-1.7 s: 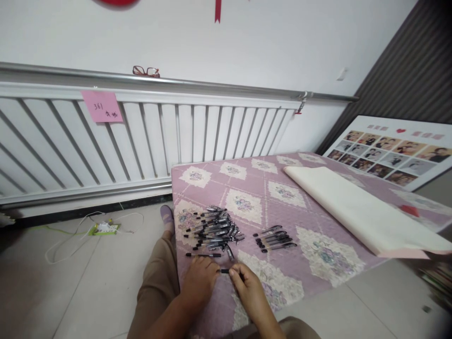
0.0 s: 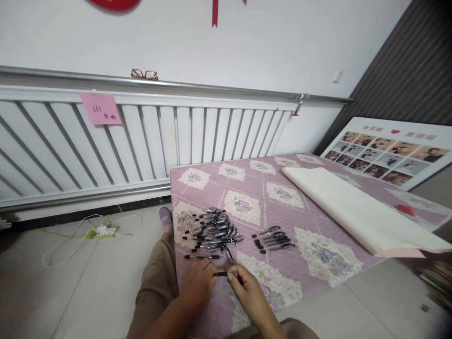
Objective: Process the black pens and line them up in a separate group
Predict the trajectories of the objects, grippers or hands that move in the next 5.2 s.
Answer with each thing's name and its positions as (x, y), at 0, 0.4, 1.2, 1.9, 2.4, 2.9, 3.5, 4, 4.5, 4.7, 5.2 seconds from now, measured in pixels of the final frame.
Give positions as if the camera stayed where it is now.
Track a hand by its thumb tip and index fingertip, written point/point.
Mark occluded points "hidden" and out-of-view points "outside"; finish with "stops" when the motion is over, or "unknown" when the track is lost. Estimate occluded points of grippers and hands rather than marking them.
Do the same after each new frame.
black gel pen: (215, 274) (216, 273) (214, 270) (215, 270) (216, 271) (216, 270) (218, 271) (217, 272) (276, 264) (287, 258) (283, 252)
clear pen cap with black clip: (229, 254) (229, 254) (229, 254) (237, 260) (246, 264) (241, 268) (230, 270) (228, 271) (295, 267) (305, 261) (297, 251)
left hand: (213, 274)/(215, 277) (213, 273)/(219, 272) (212, 272)/(219, 269) (213, 273)/(219, 268) (214, 273)/(220, 268) (214, 273)/(220, 269) (214, 273)/(220, 268) (213, 275)/(220, 267) (216, 277)/(221, 270) stops
right hand: (229, 273)/(230, 281) (229, 271)/(229, 277) (236, 265)/(232, 267) (239, 266)/(235, 251) (242, 270)/(239, 260) (235, 268)/(237, 264) (226, 272)/(224, 264) (223, 272)/(222, 270) (287, 262)/(291, 255) (297, 254)/(302, 249) (292, 251)/(294, 245)

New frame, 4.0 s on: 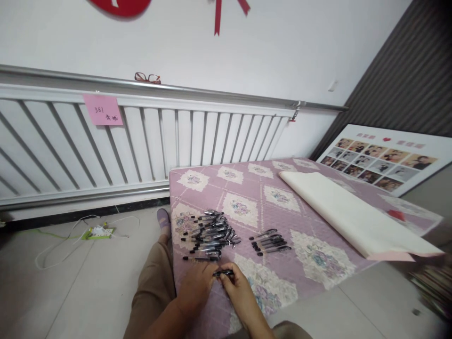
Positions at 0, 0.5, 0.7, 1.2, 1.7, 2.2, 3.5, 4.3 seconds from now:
black gel pen: (215, 273) (273, 265) (284, 260) (280, 255) stops
black gel pen: (201, 259) (201, 259) (201, 259) (201, 259) (203, 258) (202, 263) (200, 267) (200, 269)
clear pen cap with black clip: (225, 272) (291, 269) (301, 263) (293, 254) hidden hidden hidden hidden
small silver pen tip: hidden hidden hidden hidden hidden (221, 253) (230, 266) (226, 269)
left hand: (211, 276)/(217, 269) (214, 278)/(219, 271) (214, 277)/(220, 273) (214, 277)/(220, 274) (205, 269)/(213, 258) (206, 268)/(214, 261) (206, 268)/(215, 266) (208, 270)/(217, 268)
right hand: (221, 273)/(220, 271) (283, 264)/(287, 258) (293, 256)/(297, 252) (288, 253)/(290, 248) (261, 266)/(259, 262) (223, 251)/(222, 257) (230, 265)/(229, 267) (227, 270)/(224, 269)

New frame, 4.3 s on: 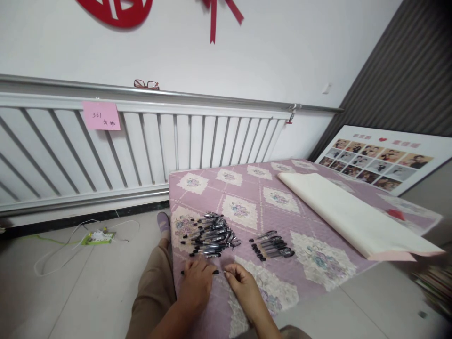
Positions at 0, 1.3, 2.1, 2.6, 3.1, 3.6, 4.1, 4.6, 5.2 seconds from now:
black gel pen: (200, 272) (202, 275) (211, 271) stops
right hand: (226, 273)/(224, 271) (223, 277)/(221, 279) (226, 274)/(223, 275) stops

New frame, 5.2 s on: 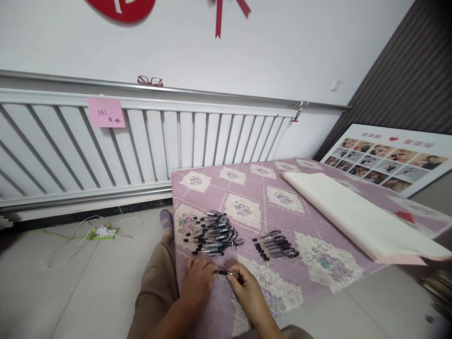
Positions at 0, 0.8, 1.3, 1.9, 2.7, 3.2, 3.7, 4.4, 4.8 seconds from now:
clear pen cap with black clip: hidden hidden (217, 247) (245, 266) (230, 274) (230, 274) (236, 268) (247, 270) (240, 273)
right hand: (229, 274)/(228, 277) (228, 261)/(225, 262) (219, 257)/(214, 257) (246, 268)/(244, 266) (227, 277)/(223, 267) (228, 274)/(225, 272) (244, 267)/(242, 266) (249, 271)/(246, 265) (241, 273)/(239, 265)

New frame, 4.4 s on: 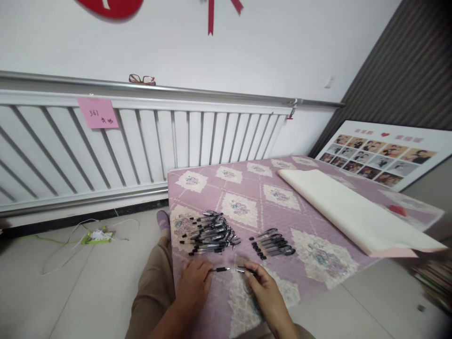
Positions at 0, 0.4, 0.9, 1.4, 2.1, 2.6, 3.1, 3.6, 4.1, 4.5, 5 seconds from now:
black gel pen: (213, 270) (213, 273) (213, 274) (215, 274) (231, 272) (287, 264) (280, 262) hidden hidden hidden hidden
clear pen cap with black clip: (243, 270) (237, 273) (225, 273) (225, 274) (244, 270) (305, 265) (293, 259) hidden hidden hidden hidden
bunch of capped black pens: (272, 243) (272, 243) (272, 243) (272, 243) (272, 243) (272, 243) (272, 243) (279, 250) (279, 247) (276, 246) (271, 241)
right hand: (245, 271)/(242, 265) (238, 273)/(235, 265) (228, 274)/(226, 270) (229, 276)/(225, 272) (244, 270)/(244, 262) (302, 261)/(302, 259) (301, 258)/(300, 254) (301, 255)/(297, 251) (295, 249)/(289, 243) (282, 235)/(278, 228) (277, 231)/(273, 225)

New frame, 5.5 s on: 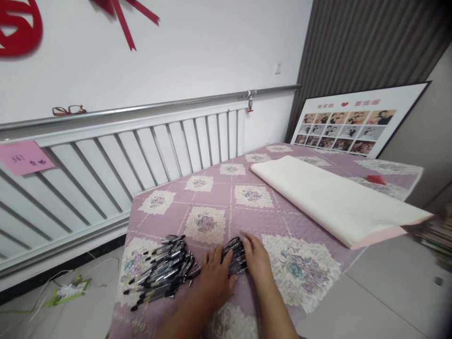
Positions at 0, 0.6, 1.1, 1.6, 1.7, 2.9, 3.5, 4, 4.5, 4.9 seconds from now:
black gel pen: (153, 299) (153, 299) (153, 299) (153, 299) (153, 299) (159, 298) (162, 308) (170, 314) (167, 314) (168, 318)
small silver pen tip: hidden hidden hidden hidden hidden hidden (185, 300) (189, 295) (181, 307) (182, 312)
right hand: (244, 238)/(241, 233) (255, 234)/(252, 231) (258, 237)/(253, 236) (259, 235)/(254, 235) (259, 236)/(255, 235) (173, 300)/(169, 304) (188, 303)/(185, 308) (188, 295)/(190, 297) (184, 308)/(184, 309) (186, 313)/(182, 315)

